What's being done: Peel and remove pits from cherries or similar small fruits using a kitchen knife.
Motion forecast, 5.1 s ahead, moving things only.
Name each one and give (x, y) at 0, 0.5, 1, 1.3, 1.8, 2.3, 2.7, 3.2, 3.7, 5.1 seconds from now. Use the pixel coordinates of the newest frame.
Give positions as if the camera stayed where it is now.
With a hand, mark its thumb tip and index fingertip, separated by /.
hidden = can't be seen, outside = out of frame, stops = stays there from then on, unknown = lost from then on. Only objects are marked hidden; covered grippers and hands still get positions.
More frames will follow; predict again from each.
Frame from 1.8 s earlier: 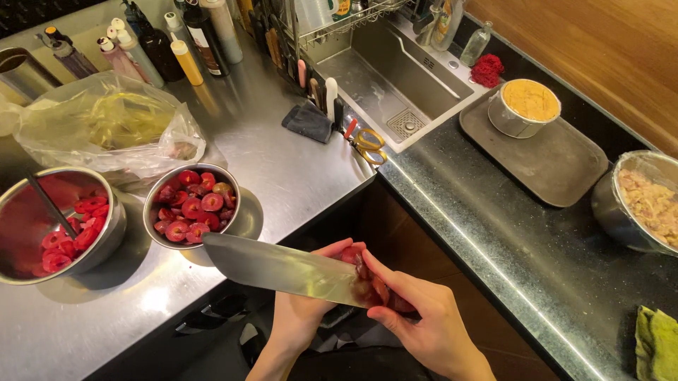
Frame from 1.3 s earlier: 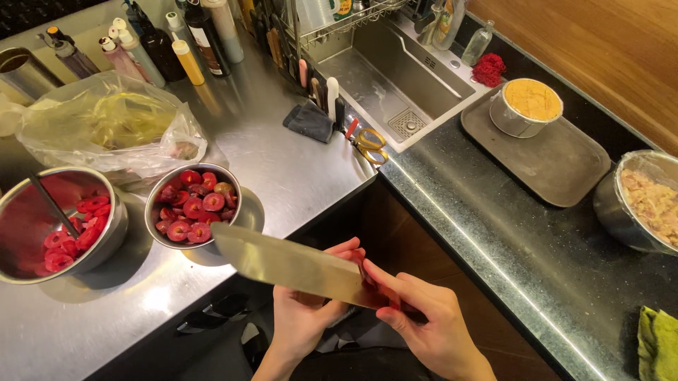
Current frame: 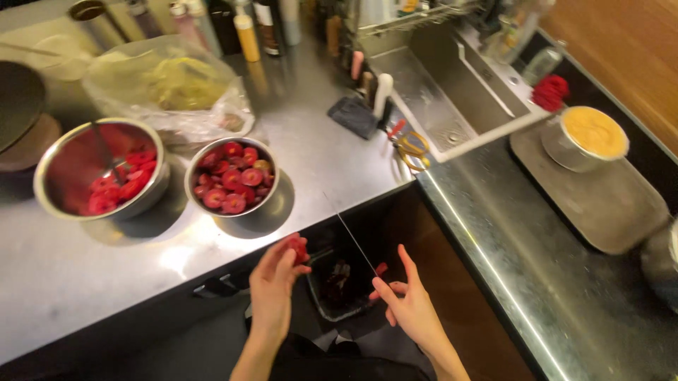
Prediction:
large kitchen knife: (360, 250) (386, 215) (349, 162) (301, 160) (314, 171) (263, 154) (204, 136) (211, 126) (206, 123) (206, 130)
peeled red plum half: (297, 250) (208, 208) (131, 172) hidden hidden hidden hidden hidden hidden hidden
small dark purple plum: hidden hidden hidden hidden (240, 134) (186, 91) (173, 115) (193, 125) (188, 125) (168, 119)
left hand: (289, 251)/(295, 237) (225, 188)/(212, 182) (139, 166)/(130, 154) (159, 163)/(153, 155) (238, 152)/(243, 153) (202, 103)/(197, 96) (181, 137)/(189, 111) (204, 143)/(201, 125) (198, 146)/(193, 126) (176, 136)/(181, 118)
right hand: (375, 280)/(401, 243) (383, 253)/(404, 221) (333, 218)/(358, 192) (286, 203)/(307, 182) (291, 216)/(299, 205) unknown

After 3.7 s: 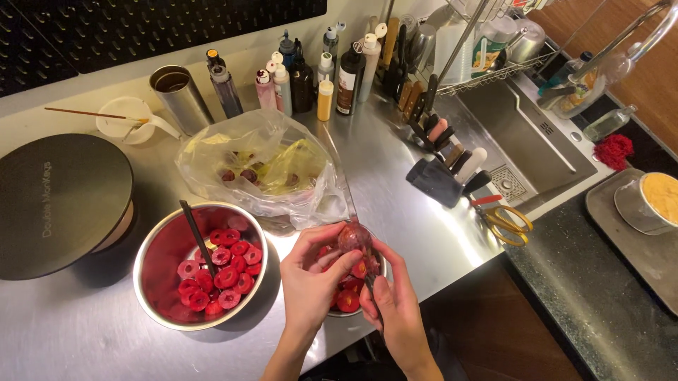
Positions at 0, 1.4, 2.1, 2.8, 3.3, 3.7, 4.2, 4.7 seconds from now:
large kitchen knife: (357, 228) (354, 232) (354, 231) (358, 227) (382, 198) (404, 220) (333, 269) (349, 214)
small dark purple plum: (355, 239) (343, 239) (347, 245) (336, 238) (354, 268) (349, 261) (345, 255) (342, 251)
left hand: (354, 255)/(340, 228) (339, 250)/(334, 225) (347, 259)/(342, 233) (336, 254)/(328, 220) (357, 271)/(350, 257) (376, 267)/(378, 281) (370, 286)/(372, 278) (342, 248)/(329, 250)
right hand: (380, 278)/(372, 244) (374, 281)/(373, 241) (379, 292)/(377, 245) (384, 295)/(379, 256) (370, 249)/(375, 263) (392, 261)/(396, 270) (367, 267)/(374, 271) (362, 241)/(375, 237)

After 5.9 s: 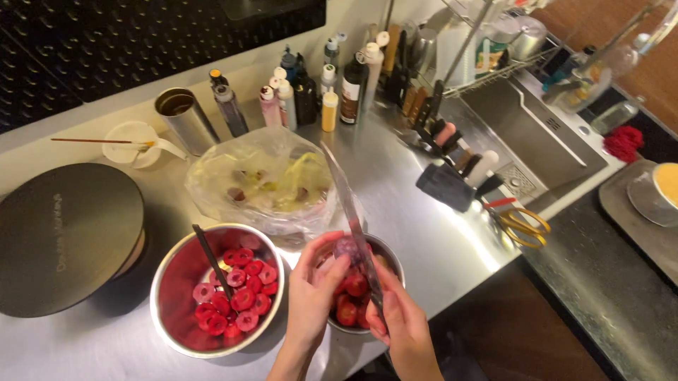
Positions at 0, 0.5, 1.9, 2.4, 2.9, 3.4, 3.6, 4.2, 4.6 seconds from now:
large kitchen knife: (358, 238) (360, 250) (360, 244) (348, 251) (364, 246) (370, 247) (365, 238) (380, 225) (334, 248)
small purple-red plum: (347, 250) (355, 259) (357, 268) (355, 266) (355, 267) (355, 275) (350, 266) (361, 301) hidden
left hand: (346, 262)/(340, 236) (358, 276)/(345, 245) (361, 285)/(345, 258) (350, 276)/(347, 258) (362, 285)/(347, 256) (365, 293)/(345, 253) (357, 286)/(340, 248) (367, 293)/(362, 277) (350, 282)/(365, 279)
right hand: (388, 293)/(373, 261) (390, 313)/(379, 271) (384, 310)/(377, 264) (377, 310)/(378, 261) (390, 306)/(381, 265) (400, 317)/(388, 268) (391, 319)/(384, 276) (371, 270)/(380, 282) (358, 282)/(370, 274)

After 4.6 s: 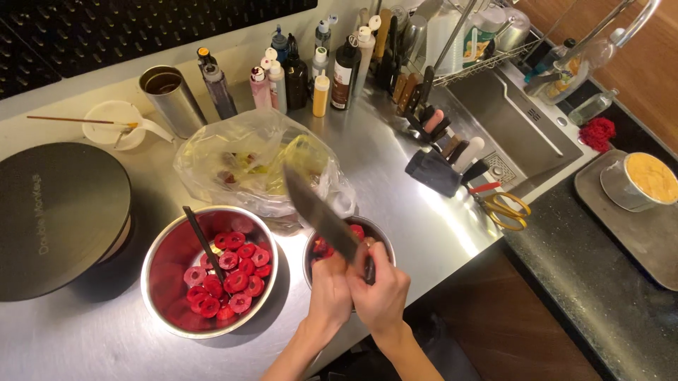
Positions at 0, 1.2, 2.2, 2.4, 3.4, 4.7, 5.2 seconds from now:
large kitchen knife: (331, 224) (401, 229) (484, 306) (507, 339) outside outside outside
red plum half: hidden (329, 249) (471, 308) (517, 327) (562, 377) outside outside
left hand: (346, 257)/(360, 256) (325, 244)/(331, 237) (459, 306)/(462, 292) (514, 328)/(512, 311) outside/(550, 359) outside outside/(571, 368)
right hand: (354, 257)/(365, 250) (395, 244)/(378, 248) (510, 355)/(522, 316) outside/(559, 346) outside outside outside

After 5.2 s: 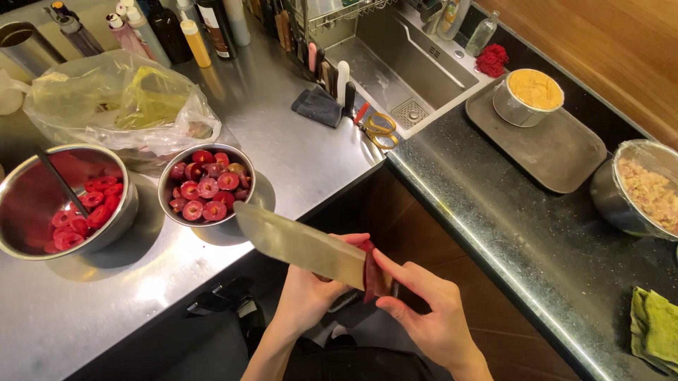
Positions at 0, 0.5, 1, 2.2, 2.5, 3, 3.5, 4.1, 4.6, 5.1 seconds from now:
large kitchen knife: (323, 255) (330, 255) (330, 243) (323, 256) (314, 276) (314, 280) (308, 286) (308, 274) (315, 262) (309, 278)
red plum half: (363, 250) (365, 257) (369, 242) (366, 258) (358, 255) (359, 264) (362, 263) (354, 256) (363, 264) (355, 256)
long curl of red plum peel: (371, 277) (387, 287) (389, 275) (382, 280) (381, 292) (383, 298) (376, 304) (375, 290) (383, 290) (375, 286)
left hand: (364, 279)/(362, 236) (360, 281)/(355, 245) (369, 282)/(365, 232) (357, 293)/(362, 246) (356, 292)/(360, 242) (351, 309)/(360, 250) (351, 288)/(359, 245) (358, 300)/(348, 247) (359, 297)/(357, 264) (343, 267)/(359, 242)
right hand: (374, 302)/(383, 250) (384, 303)/(381, 254) (382, 294)/(383, 245) (384, 306)/(380, 257) (373, 317)/(377, 253) (381, 322)/(380, 260) (380, 319)/(379, 267) (375, 320)/(379, 257) (385, 314)/(382, 258) (368, 316)/(372, 254)

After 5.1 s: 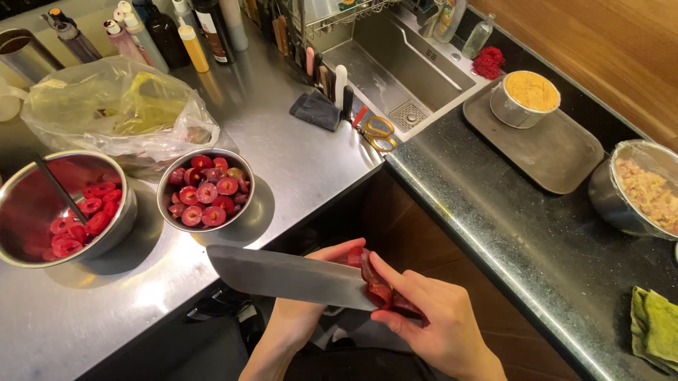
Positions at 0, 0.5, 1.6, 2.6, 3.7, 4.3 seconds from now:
large kitchen knife: (312, 282) (316, 274) (318, 273) (318, 266) (315, 265) (360, 217)
red plum half: (357, 258) (357, 258) (361, 258) (358, 254) (358, 255) (335, 232)
long curl of red plum peel: (378, 289) (383, 291) (386, 291) (385, 288) (391, 280) hidden
left hand: (346, 270)/(361, 245) (354, 295)/(355, 242) (350, 300)/(354, 247) (357, 294)/(357, 245) (359, 290)/(352, 247) (340, 248)/(331, 222)
right hand: (371, 319)/(375, 257) (376, 316)/(379, 256) (382, 317)/(382, 257) (376, 312)/(381, 258) (371, 314)/(379, 258) (372, 256)/(372, 220)

